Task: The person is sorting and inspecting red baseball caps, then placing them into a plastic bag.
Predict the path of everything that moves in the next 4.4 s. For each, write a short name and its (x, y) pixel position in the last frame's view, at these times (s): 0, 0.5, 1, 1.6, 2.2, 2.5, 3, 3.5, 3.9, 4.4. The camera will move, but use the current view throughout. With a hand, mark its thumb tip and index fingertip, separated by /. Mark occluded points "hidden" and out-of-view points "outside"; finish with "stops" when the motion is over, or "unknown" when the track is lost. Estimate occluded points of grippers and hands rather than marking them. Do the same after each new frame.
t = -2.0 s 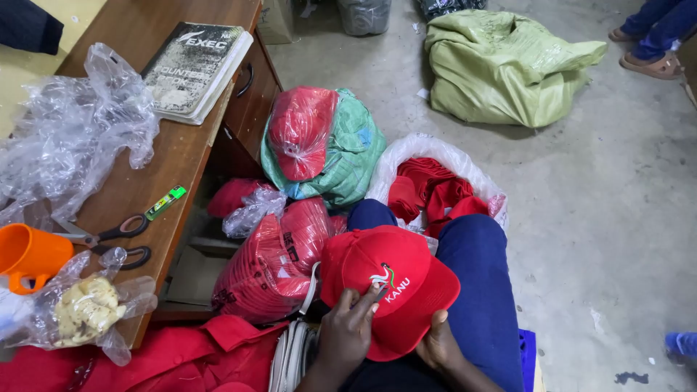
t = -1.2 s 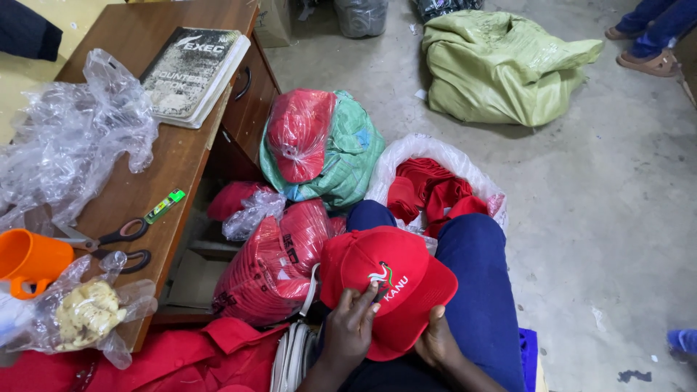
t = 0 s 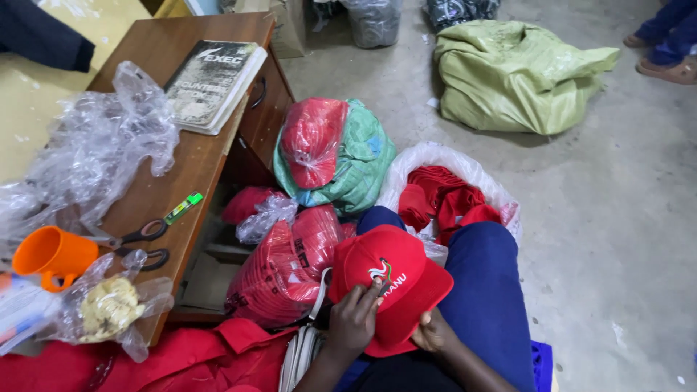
small purple thread snips: (376, 285) (363, 289) (362, 284) (362, 286) (362, 282) (361, 282) (361, 281) (356, 282) (355, 280) (360, 284)
left hand: (375, 303)/(379, 281) (361, 297)/(362, 275) (361, 294)/(361, 275) (358, 296)/(360, 276) (358, 292)/(363, 274) (356, 292)/(360, 274) (360, 291)/(371, 270) (368, 296)/(367, 274) (366, 293)/(365, 273) (374, 297)/(372, 276)
right hand: (426, 318)/(404, 287) (434, 313)/(410, 282) (433, 316)/(407, 283) (433, 316)/(410, 282) (432, 319)/(409, 283) (428, 322)/(405, 282) (439, 333)/(417, 289) (440, 336)/(417, 290) (439, 340)/(415, 293) (439, 349)/(413, 298)

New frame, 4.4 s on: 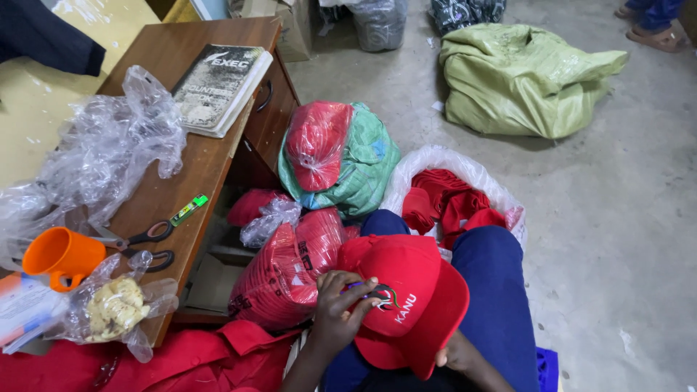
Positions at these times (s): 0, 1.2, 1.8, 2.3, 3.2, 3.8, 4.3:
right hand: (445, 357)/(418, 304) (438, 364)/(419, 307) (436, 366)/(419, 312) (437, 371)/(422, 311) (434, 370)/(421, 318) (432, 367)/(418, 318) (426, 370)/(416, 329)

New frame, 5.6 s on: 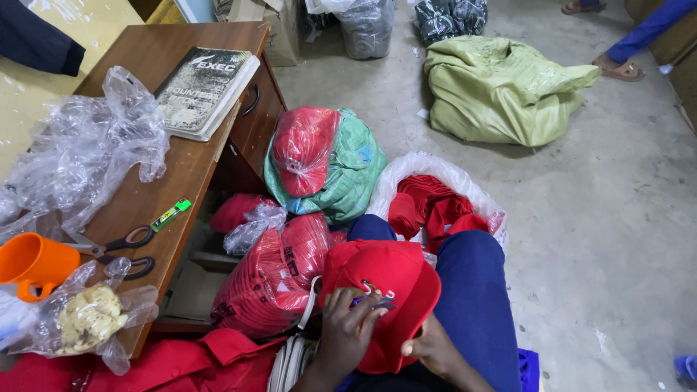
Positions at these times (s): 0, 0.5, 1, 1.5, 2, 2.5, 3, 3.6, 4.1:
right hand: (401, 350)/(396, 291) (403, 343)/(400, 289) (413, 330)/(399, 293) (417, 326)/(402, 288) (417, 321)/(406, 292) (419, 325)/(404, 290) (417, 321)/(403, 291) (417, 321)/(402, 291) (425, 313)/(403, 288)

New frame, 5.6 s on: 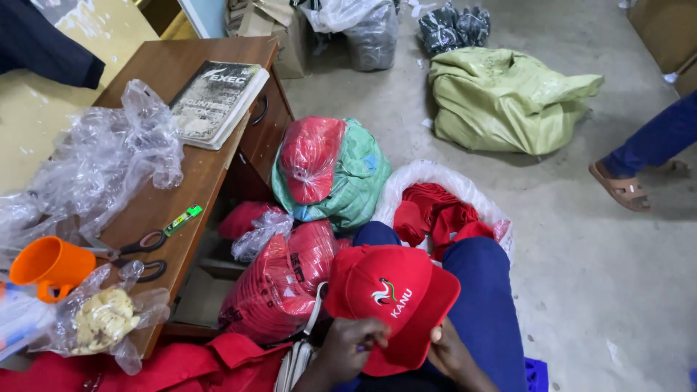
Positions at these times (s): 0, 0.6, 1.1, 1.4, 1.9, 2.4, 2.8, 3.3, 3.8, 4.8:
red KANU baseball cap: (396, 303) (399, 299) (348, 268) outside hidden hidden hidden hidden hidden hidden
red KANU baseball cap: (342, 267) (342, 267) (342, 267) (376, 293) (368, 305) (374, 291) (381, 282) (389, 287) (379, 295) (379, 298)
small purple thread snips: (363, 346) (355, 318) (385, 319) (369, 310) (337, 293) (388, 328) (378, 311) (366, 290) (369, 301) (371, 304)
left hand: (368, 350)/(387, 334) (365, 312)/(360, 282) (364, 317)/(360, 286) (113, 340)/(51, 362) (341, 298)/(344, 282) (402, 342)/(397, 307) (403, 341)/(398, 307) (361, 306)/(363, 274) (369, 318)/(377, 301) (375, 319)/(381, 301)
right hand: (435, 334)/(411, 300) (439, 333)/(420, 297) (417, 314)/(402, 301) (428, 293)/(415, 284) (413, 378)/(390, 325) (412, 319)/(410, 305) (412, 334)/(388, 303) (434, 306)/(413, 275) (419, 301)/(394, 290) (416, 299)/(394, 285)

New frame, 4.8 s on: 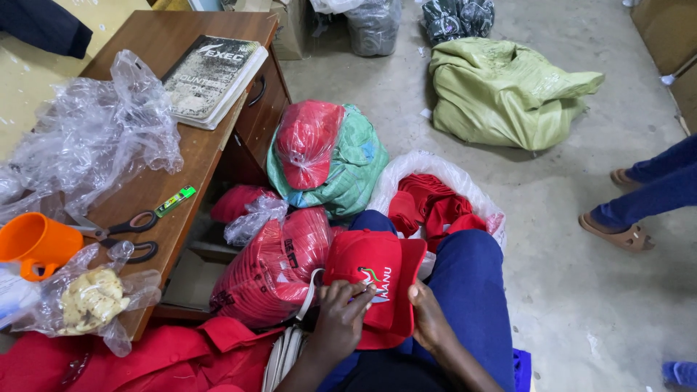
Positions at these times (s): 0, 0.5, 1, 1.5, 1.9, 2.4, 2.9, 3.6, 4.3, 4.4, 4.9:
right hand: (411, 287)/(388, 272) (411, 289)/(390, 273) (411, 301)/(389, 280) (412, 302)/(389, 283) (413, 302)/(389, 282) (411, 309)/(390, 282) (413, 323)/(392, 285) (409, 320)/(392, 282) (410, 316)/(391, 285) (408, 319)/(391, 284) (404, 321)/(390, 283)

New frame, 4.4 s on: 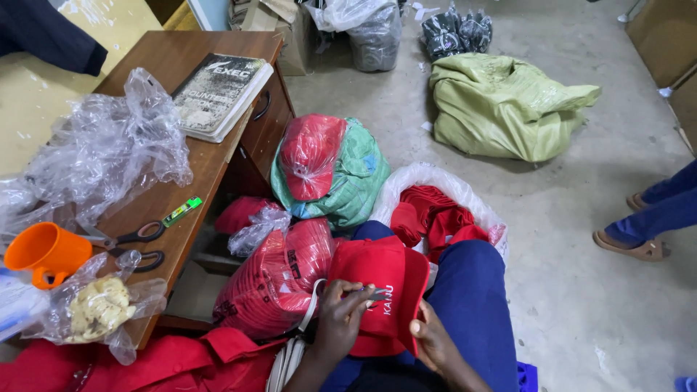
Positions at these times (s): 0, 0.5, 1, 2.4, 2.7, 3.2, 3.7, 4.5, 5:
small purple thread snips: (374, 295) (372, 296) (366, 295) (365, 304) (362, 300) (354, 288) stops
left hand: (365, 305)/(373, 288) (369, 303)/(375, 290) (363, 302)/(365, 282) (365, 312)/(373, 299) (367, 307)/(376, 296) (354, 300)/(358, 279) (352, 300)/(363, 282) (353, 300)/(365, 284) (352, 298)/(362, 279)
right hand: (410, 325)/(392, 292) (405, 328)/(392, 291) (414, 324)/(398, 291) (415, 319)/(403, 287) (417, 318)/(401, 286) (427, 320)/(403, 291) (425, 327)/(399, 292) (424, 329)/(400, 294) (423, 336)/(399, 295)

